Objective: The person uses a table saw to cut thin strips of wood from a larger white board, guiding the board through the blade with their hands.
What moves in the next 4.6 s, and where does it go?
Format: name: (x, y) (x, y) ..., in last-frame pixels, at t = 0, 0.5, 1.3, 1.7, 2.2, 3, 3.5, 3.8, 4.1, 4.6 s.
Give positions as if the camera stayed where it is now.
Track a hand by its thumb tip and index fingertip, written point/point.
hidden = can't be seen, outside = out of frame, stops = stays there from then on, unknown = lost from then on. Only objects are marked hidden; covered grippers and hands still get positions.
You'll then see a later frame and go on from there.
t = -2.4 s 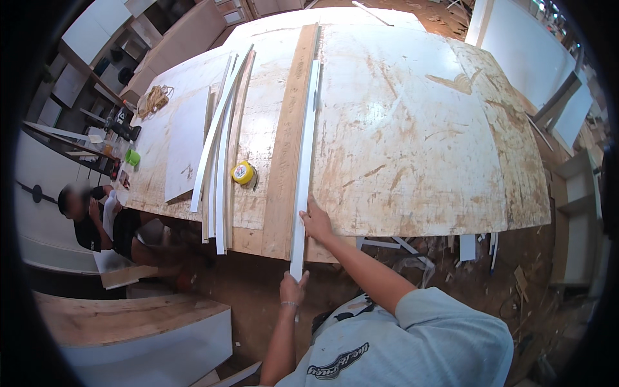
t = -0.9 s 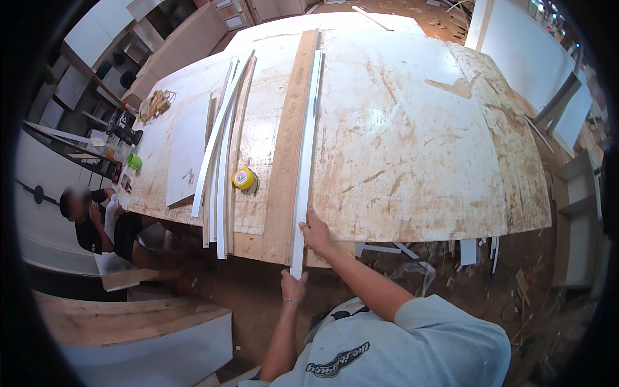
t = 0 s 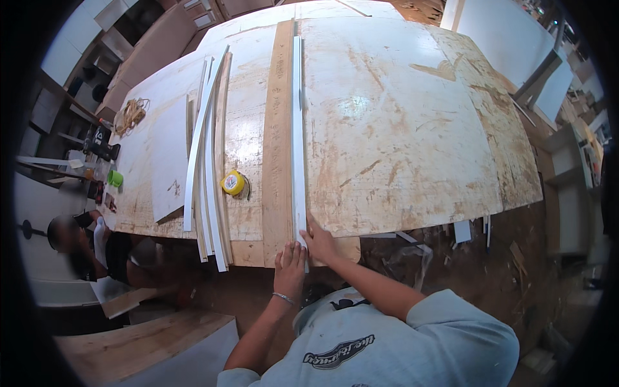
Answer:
long white-faced board: (298, 135) (296, 122) (299, 106) (298, 102) (298, 93) (297, 86) (297, 76) (297, 78) (299, 77) (298, 70)
left hand: (300, 266)/(301, 247) (294, 253)/(299, 228) (295, 211)/(297, 188) (297, 209)/(299, 198) (295, 189)/(296, 181) (248, 116)/(246, 116) (286, 67)/(298, 66) (293, 68)/(297, 71) (295, 64)/(298, 68) (297, 59)/(299, 59)
right hand: (303, 230)/(310, 209) (300, 216)/(306, 198) (297, 172)/(304, 158) (302, 206)/(305, 193) (301, 184)/(303, 174) (305, 171)/(312, 174) (306, 184)/(309, 190) (305, 185)/(303, 190) (302, 181)/(300, 182) (299, 161)/(298, 163)

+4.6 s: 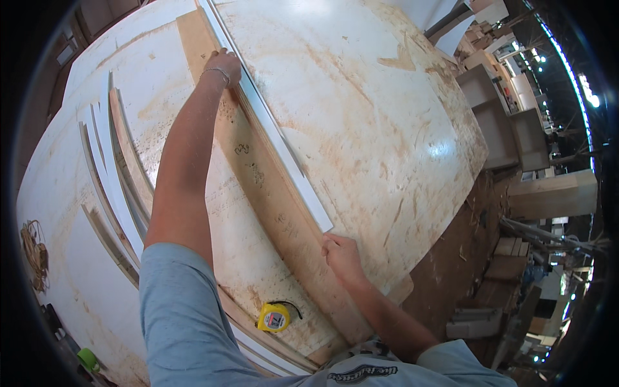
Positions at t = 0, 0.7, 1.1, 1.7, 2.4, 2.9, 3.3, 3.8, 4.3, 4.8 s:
long white-faced board: (253, 97) (252, 96) (253, 92) (250, 89) (248, 87) (246, 83) (247, 83) (246, 74) (250, 82) (242, 72)
left hand: (231, 72)/(231, 70) (237, 77)/(232, 80) (238, 81)/(234, 81) (234, 77)/(231, 76) (232, 73)/(228, 73) (231, 70)/(230, 69) (235, 65)/(233, 65) (239, 75)/(234, 58) (236, 66)/(232, 53) (223, 48)/(221, 36)
right hand: (325, 240)/(318, 239) (322, 231)/(319, 226) (312, 215)/(308, 214) (310, 216)/(307, 206) (304, 201)/(299, 197) (293, 199)/(301, 189) (289, 201)/(300, 187) (407, 234)/(419, 224) stops

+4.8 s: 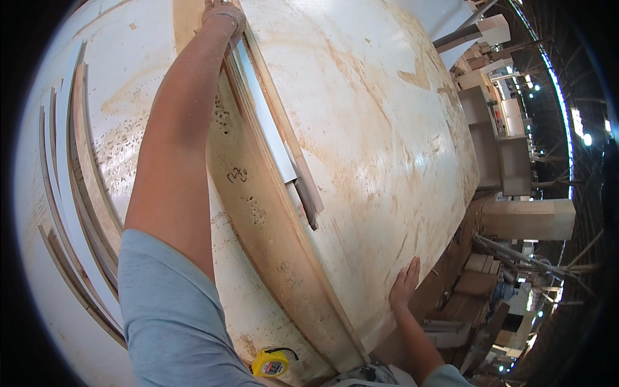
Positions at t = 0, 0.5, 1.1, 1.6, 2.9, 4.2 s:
long white-faced board: (244, 60) (247, 54) (236, 25) (234, 21) hidden outside
thin wooden offcut strip: (268, 89) (268, 89) (263, 64) (328, 32) stops
left hand: (227, 25)/(227, 11) (242, 48)/(238, 36) (250, 53)/(240, 42) (245, 53)/(238, 36) (129, 342)/(100, 322) outside

